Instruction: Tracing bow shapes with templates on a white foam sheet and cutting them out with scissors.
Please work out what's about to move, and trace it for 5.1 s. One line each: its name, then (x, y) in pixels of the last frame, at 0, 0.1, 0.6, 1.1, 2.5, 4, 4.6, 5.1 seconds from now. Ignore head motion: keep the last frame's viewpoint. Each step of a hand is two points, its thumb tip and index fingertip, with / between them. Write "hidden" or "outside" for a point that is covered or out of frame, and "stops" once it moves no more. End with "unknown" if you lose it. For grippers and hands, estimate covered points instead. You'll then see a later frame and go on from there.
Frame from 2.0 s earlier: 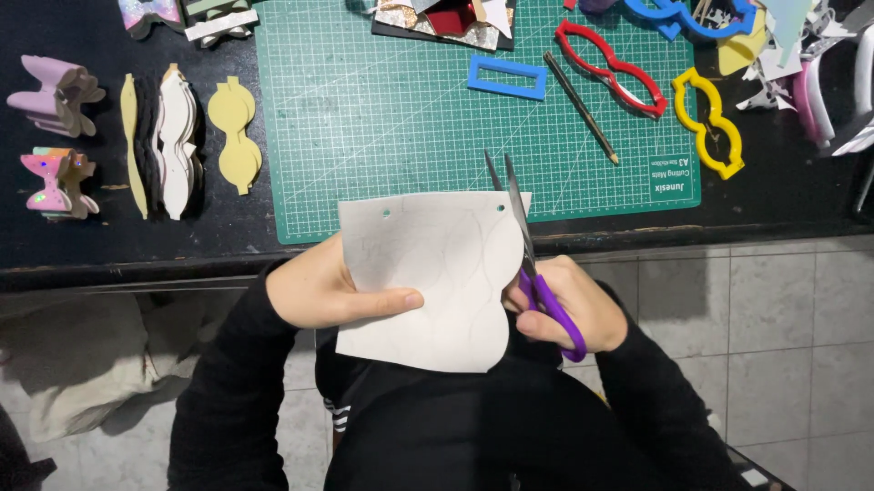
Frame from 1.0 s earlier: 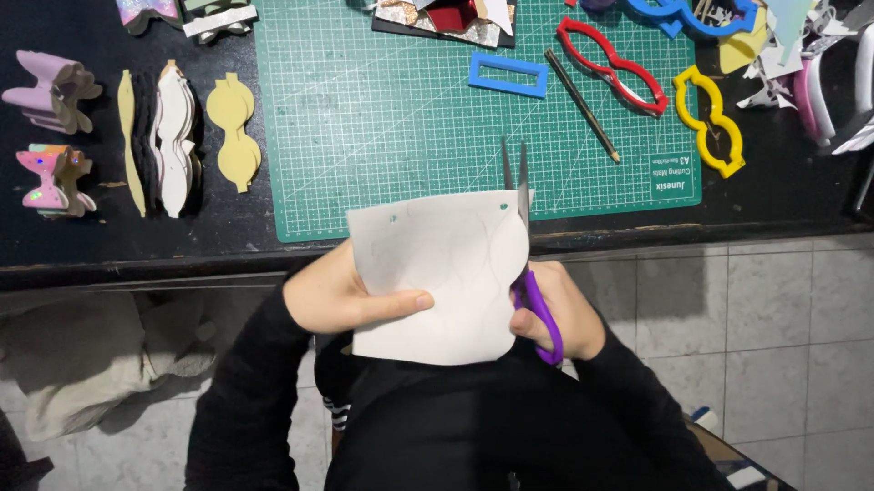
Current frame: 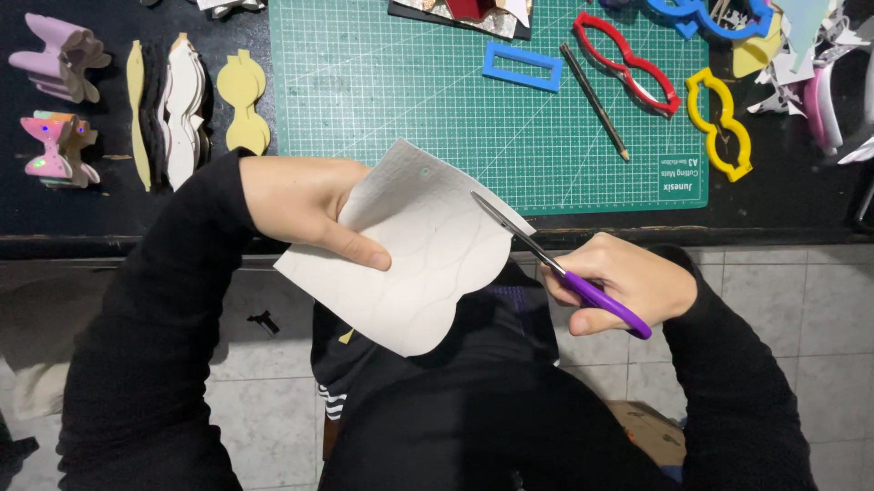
purple-handled scissors: (557, 269) (557, 269) (561, 265) (490, 270) (480, 288) stops
white foam sheet: (410, 248) (409, 247) (407, 221) (428, 152) (450, 174) (451, 170) (446, 181) (444, 183)
left hand: (384, 268)/(392, 250) (383, 267)/(393, 249) (373, 228)/(417, 167) (453, 236)/(428, 181) (447, 247)/(434, 191) (451, 241)/(431, 200) (452, 244)/(435, 209) (448, 244)/(430, 209)
right hand: (575, 337)/(588, 298) (573, 337)/(588, 299) (563, 331)/(583, 301) (453, 315)/(488, 301) (473, 340)/(487, 318) (474, 336)/(483, 327) (485, 331)/(476, 326) (484, 334)/(482, 330)

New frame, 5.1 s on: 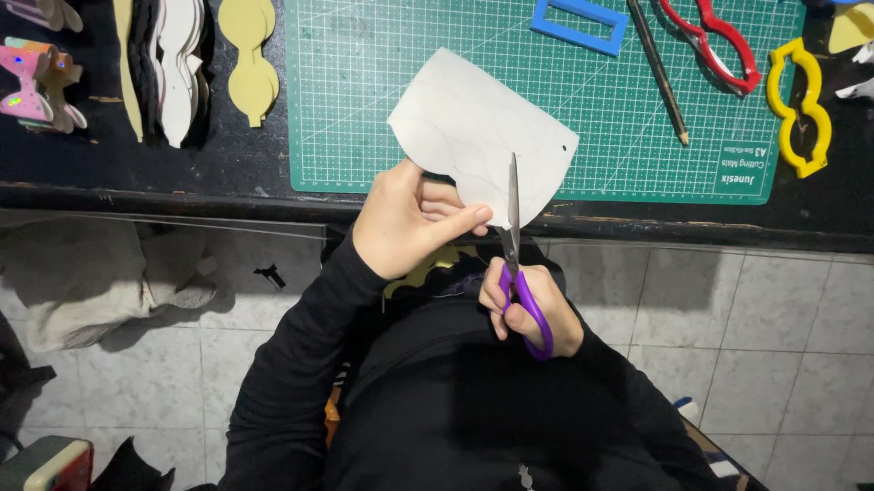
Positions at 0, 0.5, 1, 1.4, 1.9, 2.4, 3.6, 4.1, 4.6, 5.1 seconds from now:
purple-handled scissors: (515, 265) (514, 269) (514, 266) (517, 269) (519, 268) (521, 274) (528, 278) stops
white foam sheet: (482, 135) (487, 135) (492, 144) (495, 146) (505, 156) (512, 164) (527, 182) (528, 188) stops
left hand: (481, 210)/(461, 165) (479, 210)/(452, 162) (481, 215)/(460, 165) (480, 217)/(464, 163) (487, 224)/(477, 168) (486, 232)/(479, 164) (489, 237)/(485, 163) (486, 231)/(482, 144) (491, 238)/(489, 148) (492, 235)/(493, 160)
right hand: (512, 316)/(504, 305) (506, 323)/(509, 313) (512, 320)/(508, 307) (515, 324)/(519, 313) (525, 325)/(519, 310) (523, 330)/(531, 318) (532, 332)/(541, 318) (526, 338)/(547, 318) (533, 332)/(544, 311) (540, 338)/(554, 308)

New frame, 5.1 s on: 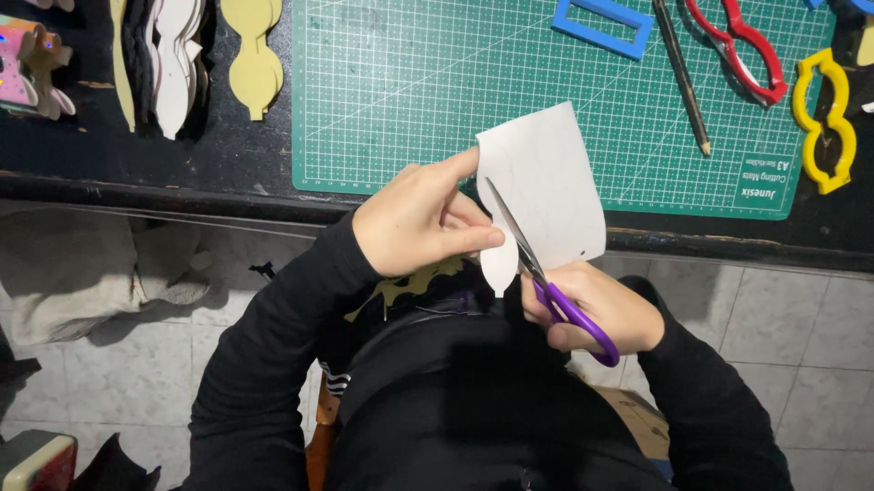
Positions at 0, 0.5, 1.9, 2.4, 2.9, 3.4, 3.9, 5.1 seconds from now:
purple-handled scissors: (539, 278) (540, 277) (545, 274) (540, 272) (517, 277) (511, 284) (511, 283) (519, 278)
left hand: (500, 237)/(502, 160) (503, 237)/(505, 168) (504, 237)/(510, 167) (497, 219)/(493, 147) (491, 223)/(487, 221) (494, 234)/(488, 234) (493, 233)/(488, 234) (501, 218)/(502, 213)
right hand: (546, 343)/(560, 312) (539, 329)/(555, 311) (543, 338)/(570, 312) (530, 335)/(558, 312) (494, 332)/(519, 315) (483, 333)/(496, 317) (487, 328)/(497, 315) (501, 330)/(500, 308)

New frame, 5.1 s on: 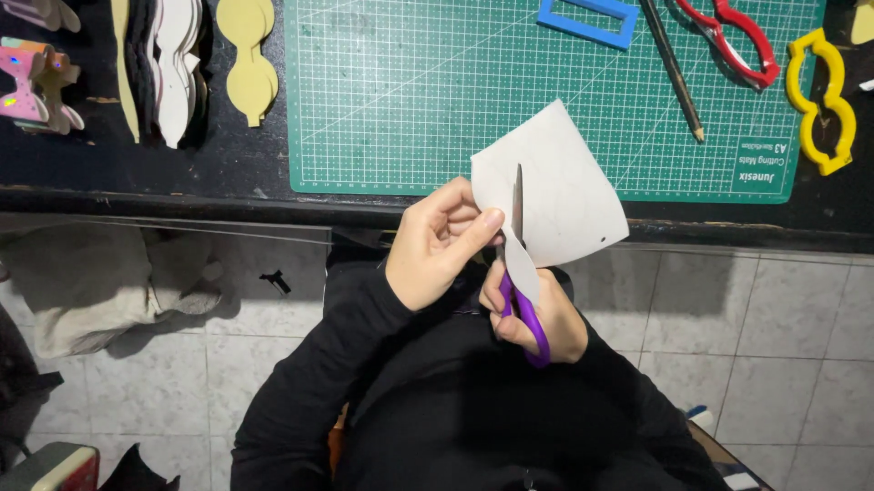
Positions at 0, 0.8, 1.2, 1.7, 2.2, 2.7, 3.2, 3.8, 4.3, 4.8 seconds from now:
white foam sheet: (549, 187) (551, 179) (552, 176) (554, 183) (553, 190) (556, 198) (563, 209) (565, 216) (566, 219) (562, 226)
white foam bow cutout: hidden hidden hidden hidden hidden (511, 247) (508, 254) (507, 259) stops
left hand: (496, 218)/(497, 213) (499, 224)/(506, 201) (497, 222)/(503, 190) (493, 213)/(503, 205) (491, 216)/(504, 209) (491, 213)/(496, 226) (492, 217)/(502, 225) (503, 222)/(504, 236) stops
right hand: (499, 330)/(500, 308) (511, 327)/(495, 310) (515, 327)/(499, 313) (509, 328)/(499, 311) (516, 332)/(503, 312) (514, 331)/(500, 312) (522, 337)/(509, 320) (524, 335)/(509, 325) (526, 338)/(517, 328) (527, 339)/(513, 314)

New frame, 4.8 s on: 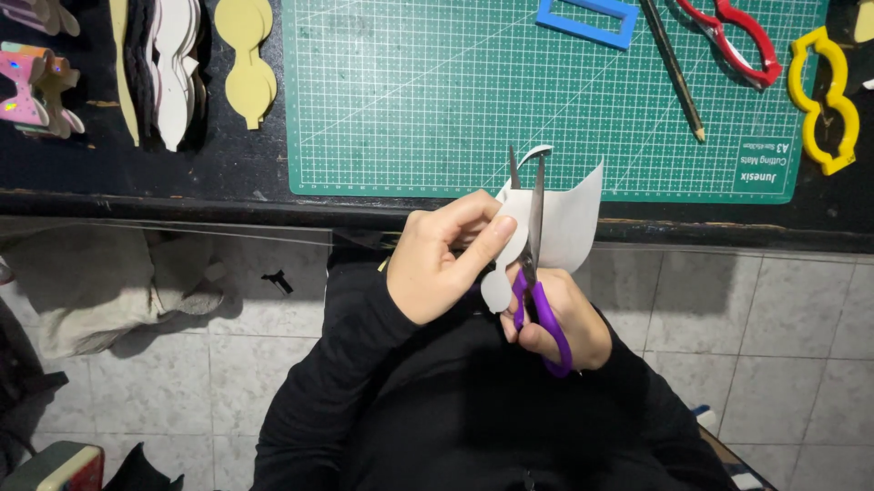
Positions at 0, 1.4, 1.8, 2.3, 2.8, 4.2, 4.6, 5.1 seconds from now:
purple-handled scissors: (530, 278) (535, 277) (538, 279) (539, 280) (529, 264) (615, 149) (626, 152) (644, 157)
white foam sheet: (563, 225) (563, 228) (562, 230) (563, 232) (569, 214) (509, 115) stops
white foam bow cutout: (504, 259) (504, 256) (504, 257) (505, 256) (514, 245) (242, 13) (247, 3) outside
left hand: (508, 225)/(505, 238) (511, 229)/(510, 237) (509, 230)/(506, 242) (510, 229)/(508, 243) (515, 215)/(521, 226) (233, 3)/outside (277, 26)/(207, 12) (279, 12)/outside
right hand: (528, 339)/(514, 314) (531, 343)/(531, 314) (527, 345)/(543, 316) (524, 344)/(543, 320) (509, 322)/(523, 302) (589, 210)/(580, 202) (599, 217)/(589, 208) (616, 223)/(600, 211)

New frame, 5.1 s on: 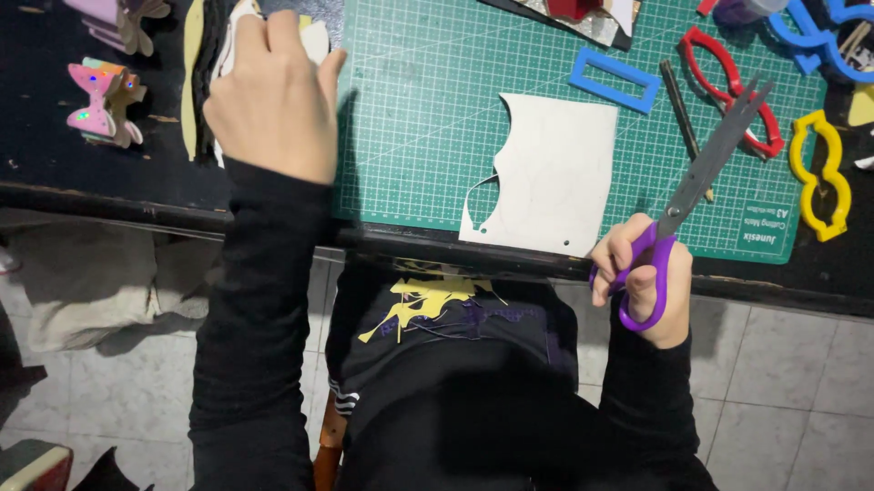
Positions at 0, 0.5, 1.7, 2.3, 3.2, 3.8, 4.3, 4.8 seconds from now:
purple-handled scissors: (669, 224) (677, 241) (648, 212) (626, 219) (567, 325) (556, 302) stops
white foam sheet: (549, 172) (548, 172) (529, 219) (516, 201) (477, 168) stops
white foam bow cutout: (314, 41) (294, 93) stops
left hand: (350, 61)/(292, 39) (554, 161)/(557, 37) (496, 315)/(518, 227) (521, 260)/(518, 234) (511, 243)/(503, 196) stops
right hand: (646, 281)/(622, 263) (633, 286)/(629, 277) (577, 236)/(578, 229) (560, 245)/(572, 225) (557, 383)/(548, 350) (539, 361)/(541, 330) (534, 358)/(547, 333) (531, 359)/(541, 334)

